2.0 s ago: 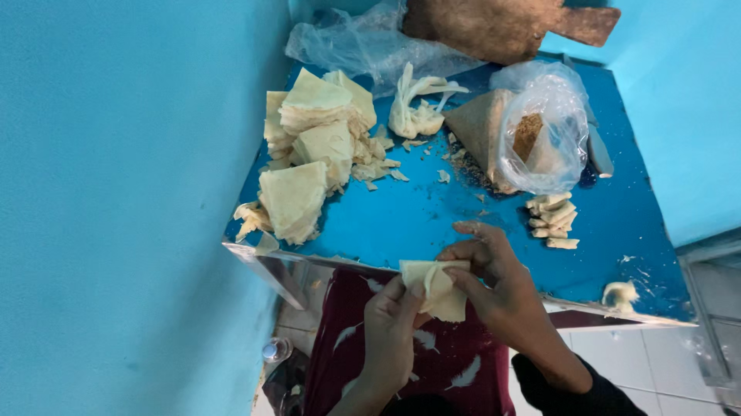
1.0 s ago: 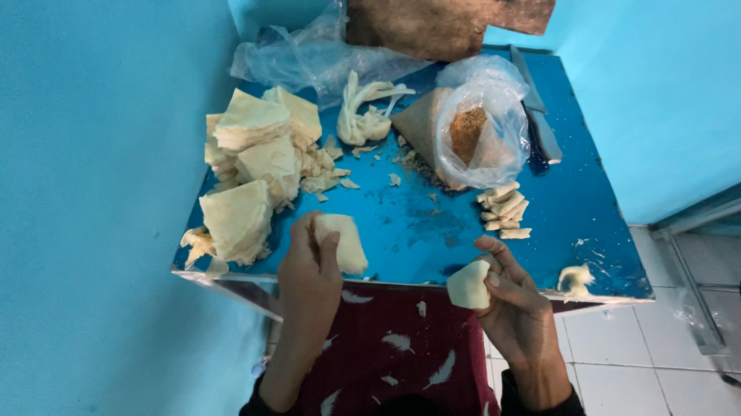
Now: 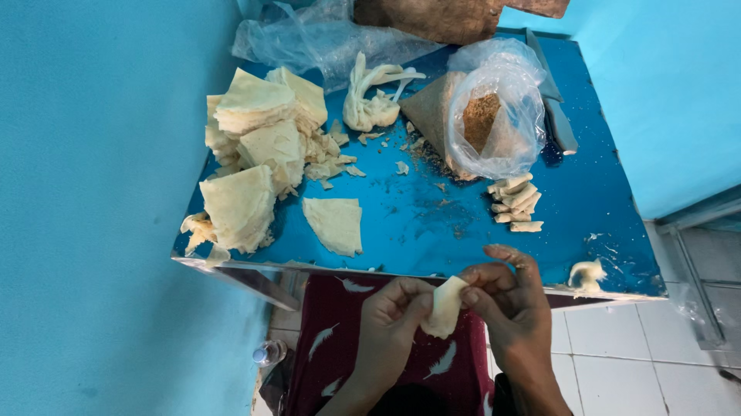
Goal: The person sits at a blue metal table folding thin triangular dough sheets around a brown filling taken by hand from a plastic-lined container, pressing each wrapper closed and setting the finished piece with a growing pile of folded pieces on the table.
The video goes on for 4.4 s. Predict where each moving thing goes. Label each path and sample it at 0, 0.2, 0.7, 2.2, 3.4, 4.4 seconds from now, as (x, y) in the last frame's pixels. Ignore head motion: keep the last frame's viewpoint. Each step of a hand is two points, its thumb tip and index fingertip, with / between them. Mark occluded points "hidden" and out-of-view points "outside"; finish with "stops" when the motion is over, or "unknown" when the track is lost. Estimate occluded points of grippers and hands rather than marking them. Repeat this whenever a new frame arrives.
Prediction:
thin dough wrapper with torn edge: (445, 307) (443, 307) (444, 312) (389, 233) (470, 269) (454, 258)
left hand: (430, 294)/(438, 293) (436, 310)/(440, 296) (428, 301)/(437, 304) (366, 242)/(343, 208) (461, 239)/(461, 218) (455, 249)/(447, 223)
right hand: (468, 293)/(491, 250) (469, 298)/(493, 255) (475, 294)/(484, 260) (394, 222)/(388, 190) (484, 252)/(490, 202) (477, 260)/(486, 213)

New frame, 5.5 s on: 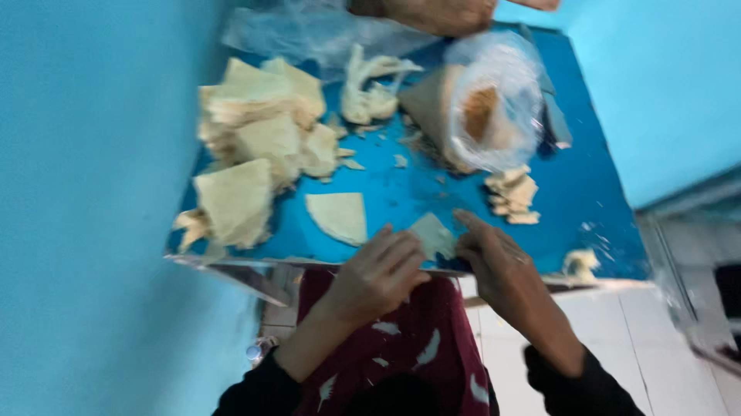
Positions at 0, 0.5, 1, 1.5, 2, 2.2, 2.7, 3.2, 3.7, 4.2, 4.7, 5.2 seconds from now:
left hand: (425, 281)/(420, 257) (415, 289)/(422, 262) (415, 283)/(427, 257) (416, 279)/(426, 254) (416, 282)/(422, 259) (414, 271)/(417, 252) (406, 248)/(403, 232) (412, 249)/(398, 236) (411, 247)/(399, 240) (423, 247)/(412, 240) (425, 263)/(431, 250) (422, 235)/(426, 233)
right hand: (465, 251)/(454, 210) (624, 327)/(596, 279) (555, 272)/(530, 256) (481, 225)/(449, 194) (492, 133)/(481, 117) (461, 134)/(468, 100) (461, 135)/(476, 89) (478, 155)/(492, 123) (456, 245)/(449, 227) (480, 246)/(471, 210) (468, 250)/(453, 210) (443, 237)/(440, 184)

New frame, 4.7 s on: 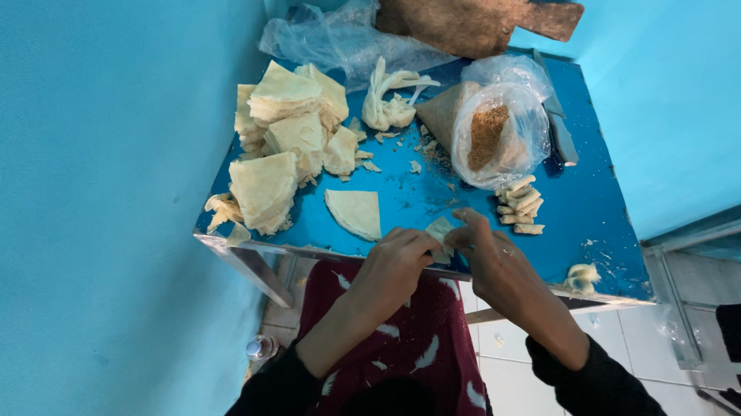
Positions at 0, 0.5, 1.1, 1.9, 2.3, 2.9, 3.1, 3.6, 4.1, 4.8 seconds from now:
thin dough wrapper with torn edge: (441, 239) (441, 239) (442, 237) (444, 243) (440, 226) (531, 231) stops
thin triangular dough wrapper: hidden hidden hidden hidden hidden (359, 208) (349, 198) (422, 174) (435, 251) (435, 251)
left hand: (430, 260)/(436, 248) (428, 236)/(432, 234) (432, 228)/(429, 230) (424, 267)/(425, 245) (431, 244)/(410, 195) (350, 245)/(350, 216) (332, 251)/(342, 216) (356, 249)/(343, 213) (412, 271)/(410, 241) (410, 274)/(415, 259)
right hand: (471, 252)/(459, 214) (448, 239)/(448, 190) (459, 234)/(456, 190) (460, 257)/(459, 229) (452, 242)/(456, 199) (413, 240)/(416, 199) (351, 207)/(358, 169) (442, 162)/(445, 144) (488, 255)/(488, 229) (620, 313)/(591, 285)

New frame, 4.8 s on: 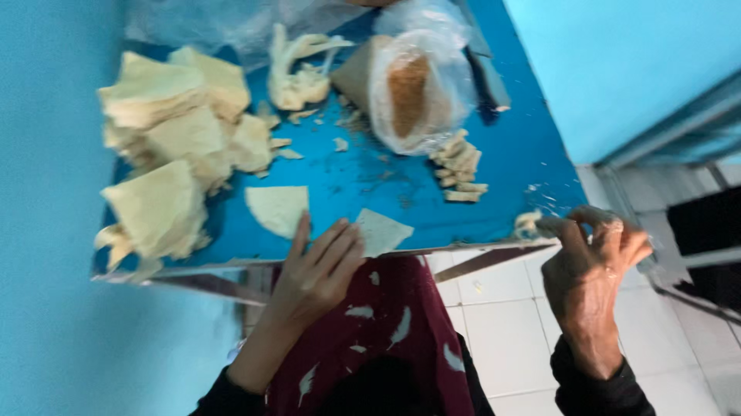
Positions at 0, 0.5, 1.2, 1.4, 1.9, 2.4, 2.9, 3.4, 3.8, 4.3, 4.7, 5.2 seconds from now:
left hand: (358, 257)/(358, 241) (360, 256)/(357, 241) (361, 255)/(358, 241) (361, 256)/(358, 240) (362, 253)/(355, 242) (359, 254)/(352, 249) (362, 254)/(356, 250) (358, 254)/(358, 253) (370, 255)/(370, 245) (380, 257)/(382, 243) (373, 254)/(383, 242) (382, 253)/(376, 238)
right hand: (566, 249)/(535, 228) (400, 219)/(364, 199) (408, 209)/(368, 194) (417, 214)/(393, 202) (392, 105)/(392, 68) (407, 100)/(426, 56) (394, 241)/(375, 216) (410, 227)/(395, 191) (415, 225)/(389, 184) (422, 229)/(399, 182) (414, 228)/(399, 186) (415, 227)/(406, 179)

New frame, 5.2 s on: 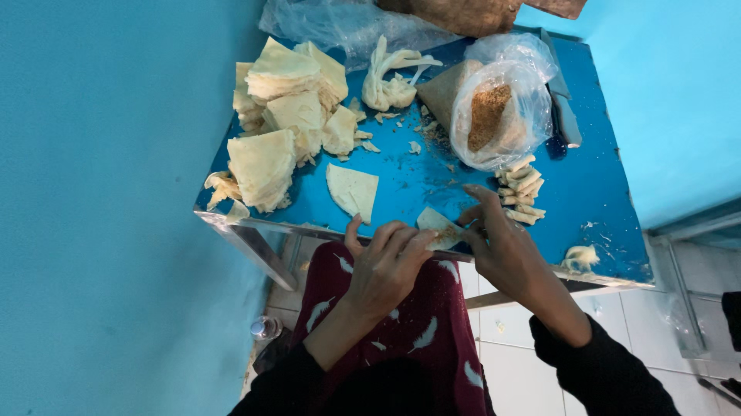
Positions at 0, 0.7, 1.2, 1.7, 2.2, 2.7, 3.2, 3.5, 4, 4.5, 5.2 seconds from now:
thin triangular dough wrapper: (439, 230) (436, 230) (454, 226) (503, 116) (497, 109) (486, 129) (454, 209) (443, 246) (443, 246) (443, 242) (438, 213)
left hand: (432, 252)/(430, 235) (434, 249)/(430, 245) (447, 237)/(443, 234) (468, 142)/(471, 123) (487, 98)/(483, 96) (472, 113)/(479, 118) (448, 206)/(445, 191) (433, 235)/(421, 190) (412, 261)/(428, 240) (417, 245)/(424, 240) (409, 227)/(424, 216)
right hand: (468, 234)/(469, 188) (444, 214)/(453, 180) (460, 209)/(466, 179) (521, 88)/(529, 53) (550, 75)/(580, 24) (495, 132)/(517, 83) (478, 210)/(507, 160) (498, 253)/(519, 205) (457, 252)/(430, 222) (447, 274)/(447, 225) (487, 135)/(496, 96)

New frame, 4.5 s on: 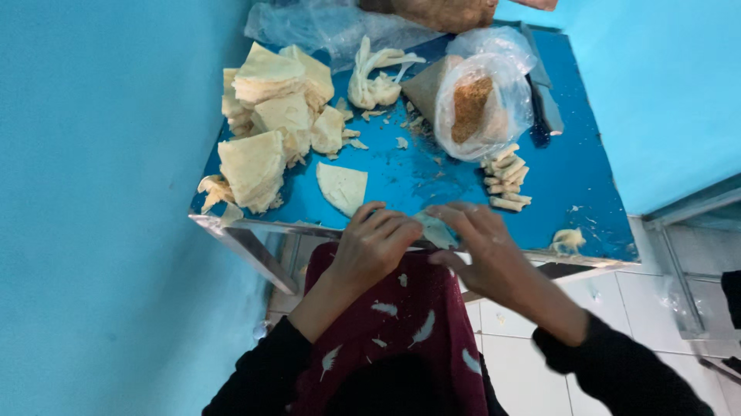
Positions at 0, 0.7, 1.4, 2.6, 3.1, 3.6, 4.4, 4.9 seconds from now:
thin triangular dough wrapper: (434, 230) (427, 202) (416, 201) (417, 201) (415, 194) (414, 194) (417, 195) (416, 213)
left hand: (410, 234)/(415, 228) (400, 217)/(414, 205) (384, 215)/(391, 210) (405, 223)/(409, 211) (405, 207)/(410, 204) (403, 214)/(406, 211) (400, 205)/(403, 201) (415, 241)/(403, 212)
right hand: (439, 260)/(436, 212) (471, 125)/(476, 87) (459, 133)/(475, 105) (446, 212)/(438, 168) (424, 213)/(410, 167) (431, 216)/(419, 172) (429, 198)/(417, 158) (440, 241)/(425, 201)

